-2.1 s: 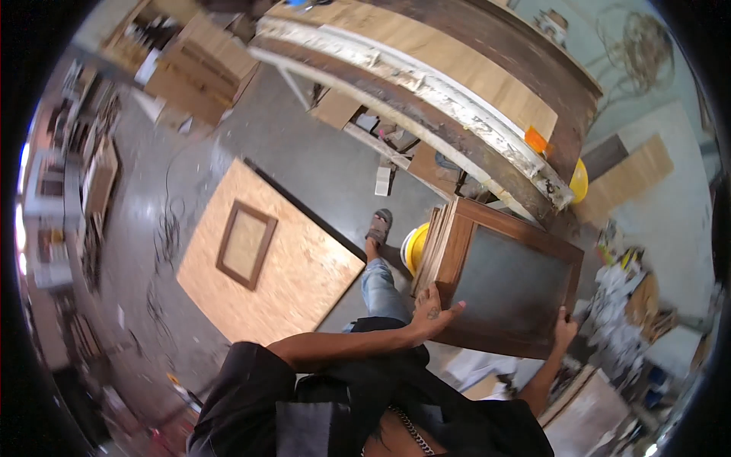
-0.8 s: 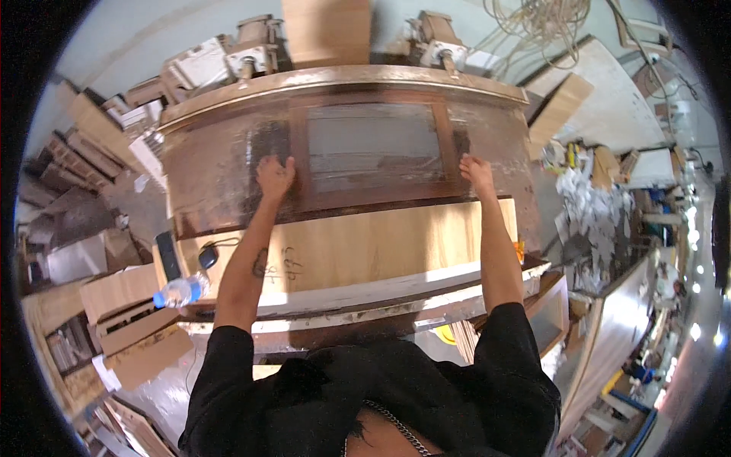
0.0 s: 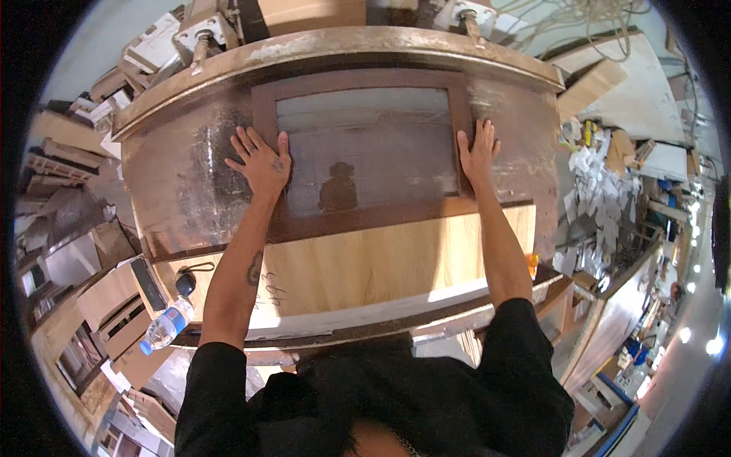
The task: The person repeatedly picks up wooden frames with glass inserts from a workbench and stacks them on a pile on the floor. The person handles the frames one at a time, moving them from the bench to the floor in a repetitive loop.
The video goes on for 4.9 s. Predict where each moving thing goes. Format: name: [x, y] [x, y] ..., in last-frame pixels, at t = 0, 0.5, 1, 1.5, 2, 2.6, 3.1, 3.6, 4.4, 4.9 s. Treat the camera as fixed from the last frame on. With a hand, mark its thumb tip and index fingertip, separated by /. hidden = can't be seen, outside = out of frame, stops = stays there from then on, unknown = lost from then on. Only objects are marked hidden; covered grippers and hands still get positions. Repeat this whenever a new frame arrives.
wooden frame with glass insert: [367, 149] [366, 147] [365, 148] [363, 146] [364, 147] [363, 143] [353, 159] [354, 284] [385, 368] [385, 369]
left hand: [284, 137]/[247, 131] [279, 137]/[244, 132] [285, 137]/[247, 131] [282, 134]/[246, 127] [280, 134]/[245, 128] [285, 132]/[251, 126] [195, 172]/[219, 154] [217, 323]/[221, 269] [202, 375]/[188, 328] [159, 330]/[169, 309]
right hand: [456, 136]/[480, 120] [450, 135]/[476, 124] [452, 136]/[477, 125] [446, 136]/[472, 122] [442, 137]/[469, 123] [446, 137]/[470, 122] [533, 165]/[515, 151] [513, 255]/[497, 242] [541, 351]/[534, 325] [540, 379]/[527, 353]

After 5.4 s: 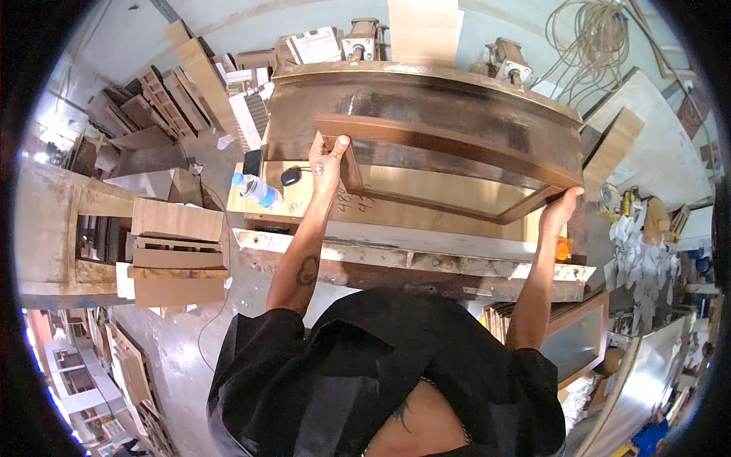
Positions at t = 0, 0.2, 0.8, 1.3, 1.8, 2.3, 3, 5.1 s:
wooden frame with glass insert: [443, 178] [459, 176] [522, 182] [509, 275] [588, 422] outside [321, 415] [336, 414]
left hand: [342, 136]/[340, 128] [335, 147]/[335, 149] [292, 141]/[308, 130] [399, 171]/[420, 156] [530, 388]/[589, 358] [377, 415]/[391, 414] [345, 377]/[355, 375] [416, 253]/[419, 246]
right hand: [584, 190]/[564, 174] [562, 193]/[555, 190] [562, 195]/[546, 184] [513, 259]/[506, 247] outside/[495, 452] [317, 431]/[315, 423] [305, 384]/[298, 386] [447, 344]/[443, 352]

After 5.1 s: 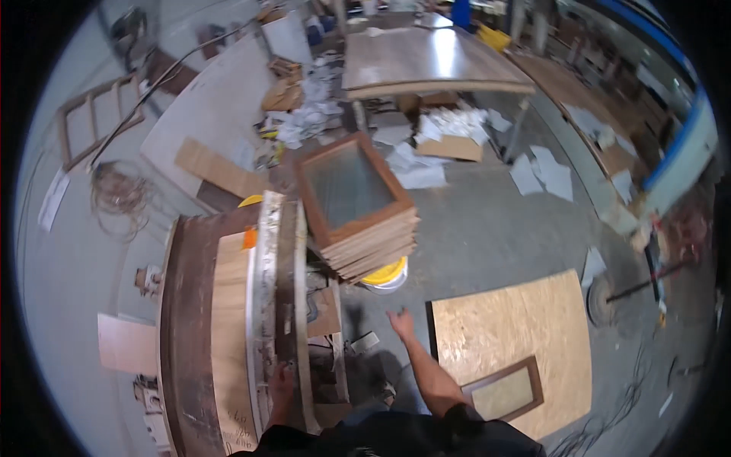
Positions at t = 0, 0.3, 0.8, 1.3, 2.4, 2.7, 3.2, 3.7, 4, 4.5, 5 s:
wooden frame with glass insert: [351, 189] [342, 193] [331, 197] [294, 193] [179, 348] [183, 349] [178, 349] [182, 357] [181, 354] [185, 360] [183, 345]
left hand: [293, 375]/[290, 371] [251, 369]/[238, 377] [256, 375]/[244, 385] [223, 361]/[221, 356] [202, 399]/[198, 412] [206, 402]/[205, 418] [196, 397]/[191, 411] [195, 394]/[192, 408] [195, 396]/[191, 409] [196, 396]/[193, 408] [203, 397]/[197, 411]
right hand: [389, 317]/[404, 314] [364, 226]/[373, 237] [387, 227]/[386, 229] [332, 178]/[344, 151] [194, 315]/[188, 295] [201, 311]/[196, 294] [197, 308]/[190, 293] [200, 305]/[192, 292] stops

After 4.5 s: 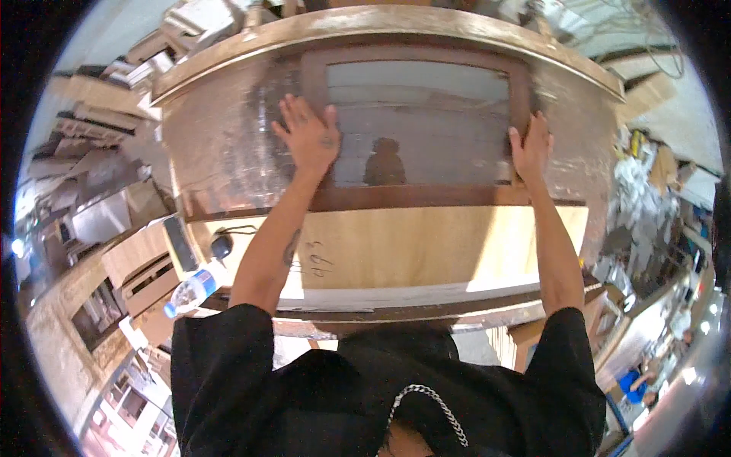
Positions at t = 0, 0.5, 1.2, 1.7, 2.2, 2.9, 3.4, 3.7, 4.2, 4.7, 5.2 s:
wooden frame with glass insert: [418, 123] [500, 141] [502, 149] [467, 238] outside outside outside [324, 422] [340, 382] [350, 386] [350, 388]
left hand: [331, 111]/[299, 100] [331, 110]/[296, 97] [326, 88]/[294, 82] [313, 120]/[286, 106] [349, 161]/[356, 134] outside outside [354, 385]/[359, 383] [360, 346]/[369, 344] [355, 329]/[360, 328] [423, 309]/[429, 302]
right hand: [512, 129]/[532, 115] [503, 126]/[525, 112] [501, 113]/[518, 105] [472, 148]/[476, 140] [516, 369]/[516, 354] outside outside/[312, 455] [308, 387]/[302, 379] [321, 353]/[316, 354] [320, 344]/[317, 345] [432, 330]/[431, 331]

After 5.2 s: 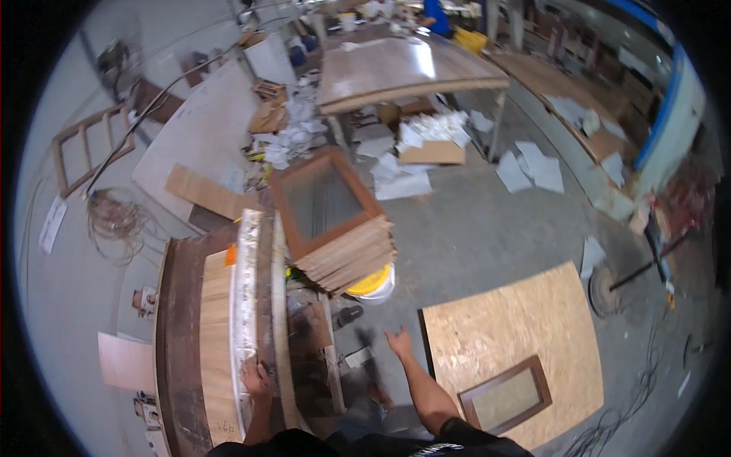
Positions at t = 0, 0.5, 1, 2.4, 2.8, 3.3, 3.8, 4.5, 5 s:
wooden frame with glass insert: [324, 201] [319, 200] [287, 209] [171, 368] [170, 366] [195, 367] [169, 363] [175, 357] [174, 356]
left hand: [260, 369]/[255, 365] [254, 360]/[241, 364] [259, 365]/[247, 366] [182, 403]/[178, 417] [185, 405]/[183, 419] unknown
right hand: [382, 332]/[401, 327] [351, 230]/[365, 240] [352, 230]/[357, 222] [182, 321]/[179, 306] [185, 321]/[181, 307] [185, 321]/[181, 307] [187, 320]/[183, 304] [185, 324]/[184, 310] [172, 309]/[178, 308]

